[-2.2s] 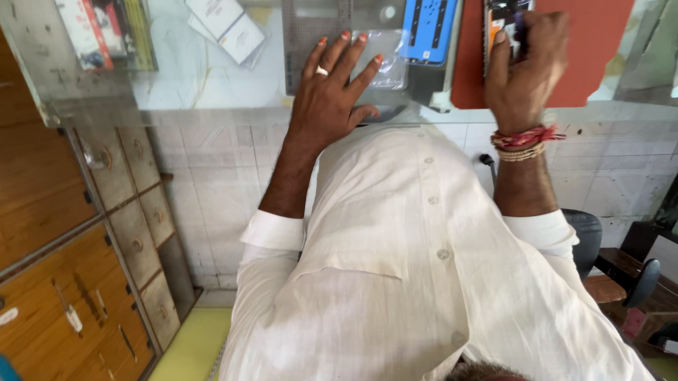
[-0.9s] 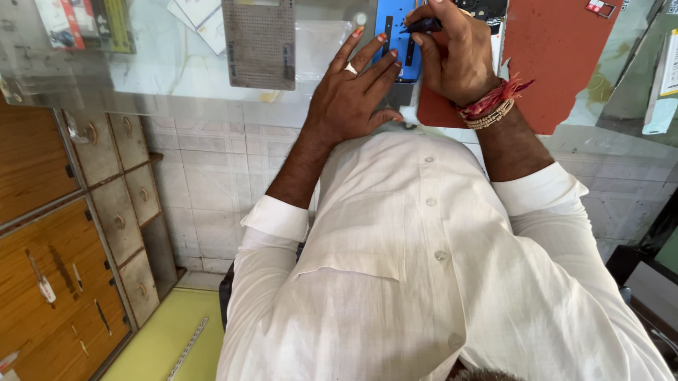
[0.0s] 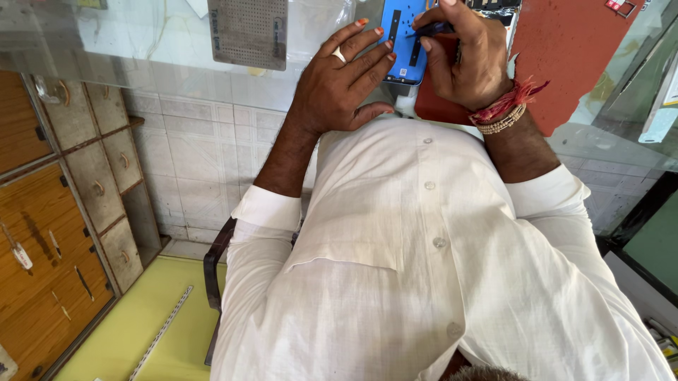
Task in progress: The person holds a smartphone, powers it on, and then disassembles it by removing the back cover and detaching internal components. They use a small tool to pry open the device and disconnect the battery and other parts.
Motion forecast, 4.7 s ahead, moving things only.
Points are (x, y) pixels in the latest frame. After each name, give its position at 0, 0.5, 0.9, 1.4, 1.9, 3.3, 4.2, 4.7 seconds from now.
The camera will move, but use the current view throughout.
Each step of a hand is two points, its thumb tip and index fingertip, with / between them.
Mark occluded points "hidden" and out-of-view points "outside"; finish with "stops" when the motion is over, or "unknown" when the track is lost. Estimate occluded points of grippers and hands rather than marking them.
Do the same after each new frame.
small dark blue precision screwdriver: (434, 29) outside hidden hidden hidden outside outside outside
left hand: (396, 112)/(392, 57) (401, 108)/(393, 54) (473, 99)/(486, 34) (489, 92)/(506, 8) (488, 95)/(499, 13) (485, 95)/(494, 11) stops
right hand: (424, 28)/outside outside outside outside outside outside outside outside

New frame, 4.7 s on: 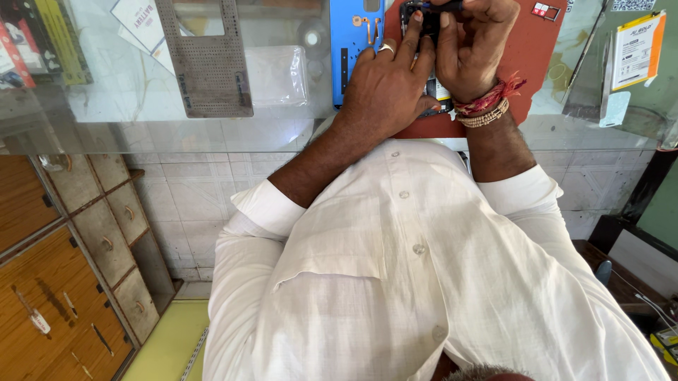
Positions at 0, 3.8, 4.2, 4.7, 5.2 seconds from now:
small dark blue precision screwdriver: (445, 6) hidden (373, 54) (375, 56) hidden
left hand: (435, 108)/(426, 36) (399, 99)/(380, 67) (323, 92)/(313, 77) (331, 94)/(319, 77) (394, 106)/(391, 63)
right hand: (445, 16)/(469, 4) (419, 1)/outside (362, 54)/(376, 25) (363, 54)/(373, 28) outside

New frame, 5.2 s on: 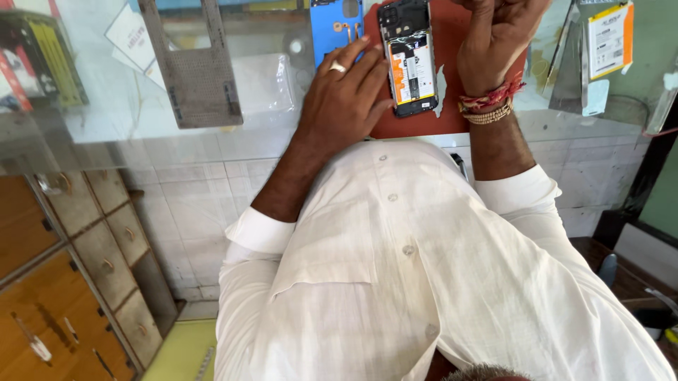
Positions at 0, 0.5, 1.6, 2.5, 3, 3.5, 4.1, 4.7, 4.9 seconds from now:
left hand: (390, 103)/(384, 62) (436, 88)/(428, 34) (438, 87)/(424, 39) (433, 87)/(430, 42) (447, 92)/(447, 29) (437, 95)/(436, 25) (430, 92)/(429, 22) (422, 81)/(426, 37) (357, 67)/(340, 50)
right hand: outside outside outside/(500, 2) outside outside outside outside outside outside

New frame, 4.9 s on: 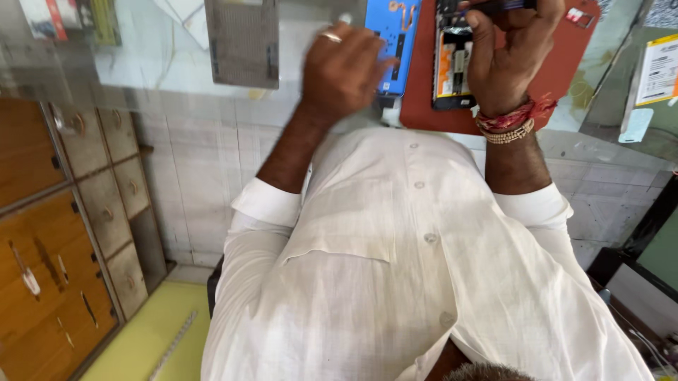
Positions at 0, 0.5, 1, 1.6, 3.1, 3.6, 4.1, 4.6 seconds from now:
small dark blue precision screwdriver: (494, 5) (429, 28) (491, 16) hidden (555, 20) (546, 22) (535, 24) (507, 16)
left hand: (394, 65)/(380, 45) (349, 70)/(331, 54) (354, 71)/(336, 55) (360, 72)/(341, 55) (354, 71)/(333, 42) (399, 26)/outside (450, 98)/(464, 38) (452, 111)/(468, 51)
right hand: (472, 9)/outside (411, 29)/outside (466, 21)/outside (538, 16)/(560, 19) (531, 27)/outside (524, 28)/(599, 2) (517, 17)/(561, 5) (512, 5)/outside

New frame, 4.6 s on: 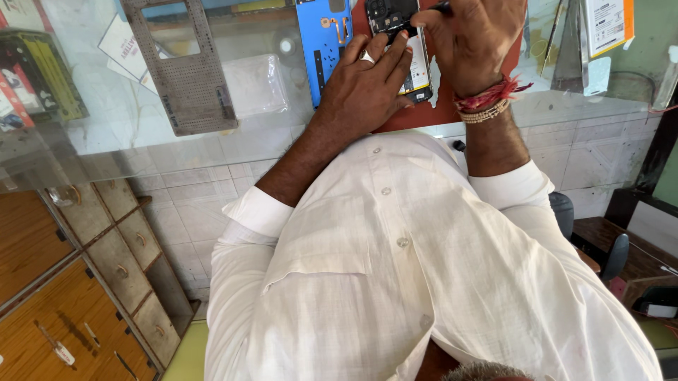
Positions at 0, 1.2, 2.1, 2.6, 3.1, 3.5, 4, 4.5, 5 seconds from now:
small dark blue precision screwdriver: (426, 16) (422, 6) outside (380, 31) (348, 41) (362, 36) (421, 3) (407, 11) (406, 11)
left hand: (410, 109)/(407, 50) (398, 111)/(395, 51) (338, 79)/(298, 22) (308, 123)/(287, 51) (316, 136)/(300, 83) (315, 132)/(298, 81) (323, 125)/(304, 75) stops
right hand: (429, 3)/outside (415, 4)/outside outside (371, 35)/outside (341, 40)/(347, 3) (352, 39)/outside outside outside outside

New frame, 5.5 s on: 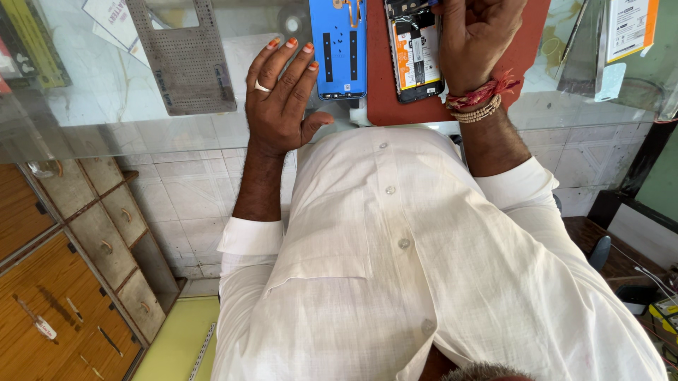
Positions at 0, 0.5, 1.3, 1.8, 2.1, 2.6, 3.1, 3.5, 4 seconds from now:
small dark blue precision screwdriver: (430, 4) (429, 8) (410, 7) (410, 9) (411, 10) (419, 8) (356, 44) (365, 40) (447, 1)
left hand: (334, 118)/(317, 64) (333, 119)/(317, 63) (331, 119)/(311, 63) (333, 119)/(311, 68) (334, 120)/(311, 68) (340, 116)/(314, 69) (336, 111)/(316, 69) (336, 111)/(314, 71) (344, 108)/(320, 67)
right hand: outside (424, 5)/outside (399, 10)/outside unknown

